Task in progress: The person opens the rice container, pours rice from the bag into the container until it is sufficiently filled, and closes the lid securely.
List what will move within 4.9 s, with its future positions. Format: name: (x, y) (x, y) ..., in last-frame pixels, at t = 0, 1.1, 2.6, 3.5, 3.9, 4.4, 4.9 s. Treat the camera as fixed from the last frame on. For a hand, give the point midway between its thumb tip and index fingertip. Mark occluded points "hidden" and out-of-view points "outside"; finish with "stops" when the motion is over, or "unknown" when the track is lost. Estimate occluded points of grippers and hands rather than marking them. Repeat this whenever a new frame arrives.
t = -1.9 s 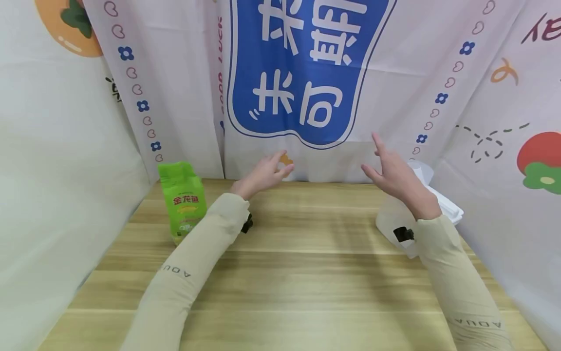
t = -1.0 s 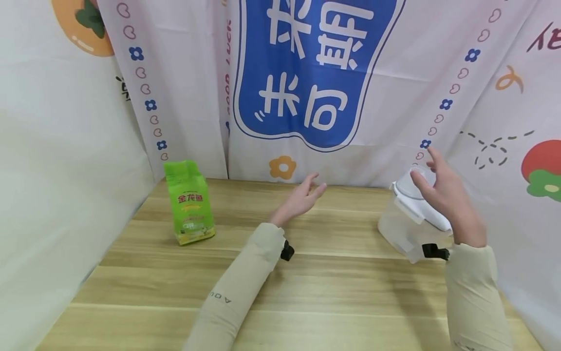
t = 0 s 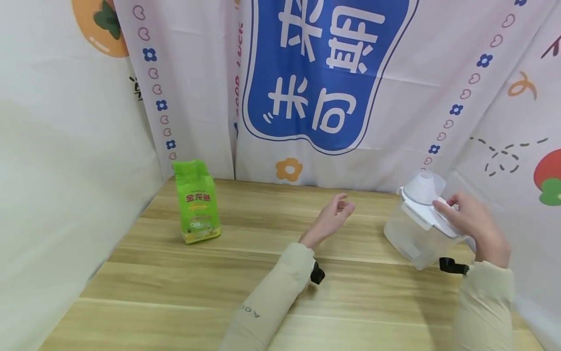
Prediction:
clear plastic rice container with white lid: (422, 221) (421, 222) (385, 218) (351, 217) (330, 219) (312, 219) (305, 220)
left hand: (344, 198) (373, 201) (357, 202) (320, 207) (298, 211) (282, 215) (275, 216)
right hand: (431, 206) (434, 209) (398, 202) (364, 203) (338, 204) (318, 205) (309, 204)

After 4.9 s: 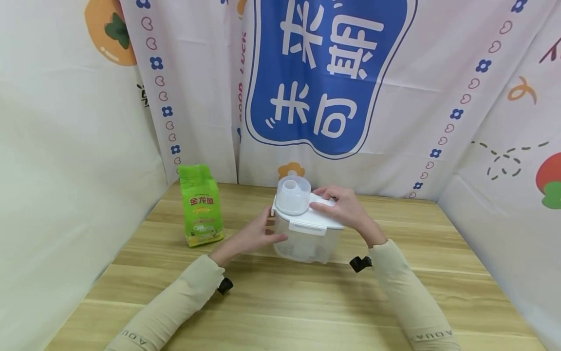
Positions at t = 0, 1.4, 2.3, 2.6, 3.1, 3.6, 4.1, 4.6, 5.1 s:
left hand: (277, 219) (273, 203) (280, 191) (282, 192) stops
right hand: (310, 206) (319, 206) (333, 210) (335, 213) (333, 228) (327, 236) (325, 230) stops

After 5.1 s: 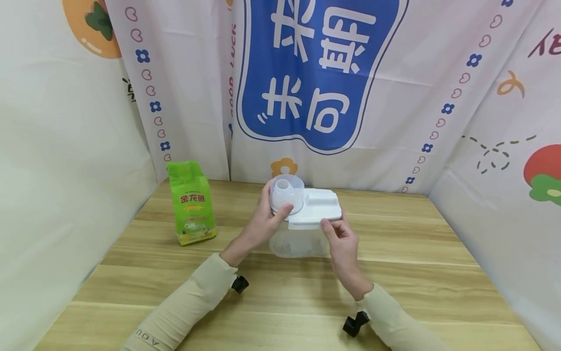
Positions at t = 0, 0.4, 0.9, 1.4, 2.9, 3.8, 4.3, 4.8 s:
left hand: (277, 190) (277, 190) (277, 190) (277, 191) (280, 196) (278, 191) (274, 185) (270, 181)
right hand: (317, 224) (316, 224) (316, 224) (317, 225) (320, 230) (335, 193) (330, 200) (327, 206)

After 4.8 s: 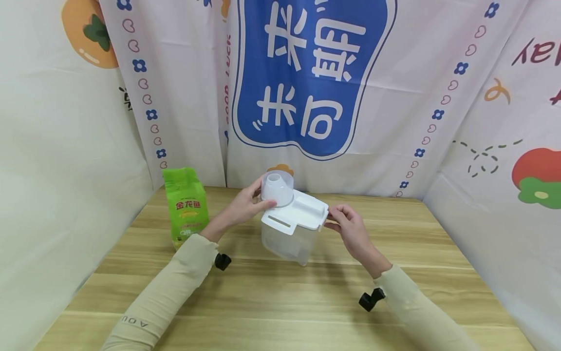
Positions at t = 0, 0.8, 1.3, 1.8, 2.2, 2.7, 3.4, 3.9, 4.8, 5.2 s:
left hand: (265, 186) (262, 183) (264, 186) (264, 187) (263, 189) (263, 188) (263, 188) (261, 189) (260, 204) (265, 205)
right hand: (321, 210) (313, 219) (311, 221) (311, 220) (311, 219) (310, 219) (312, 220) (310, 221) (313, 217) (310, 217)

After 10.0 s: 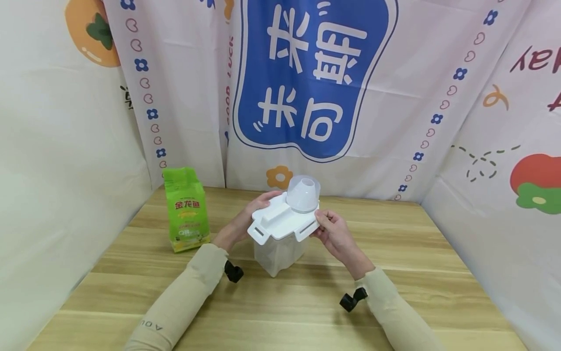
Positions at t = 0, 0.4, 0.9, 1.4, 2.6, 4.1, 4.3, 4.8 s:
left hand: (269, 198) (268, 198) (264, 201) (268, 209) (259, 207) (253, 200) stops
right hand: (309, 216) (307, 215) (305, 214) (306, 217) (320, 207) (305, 217) (305, 217) (305, 223)

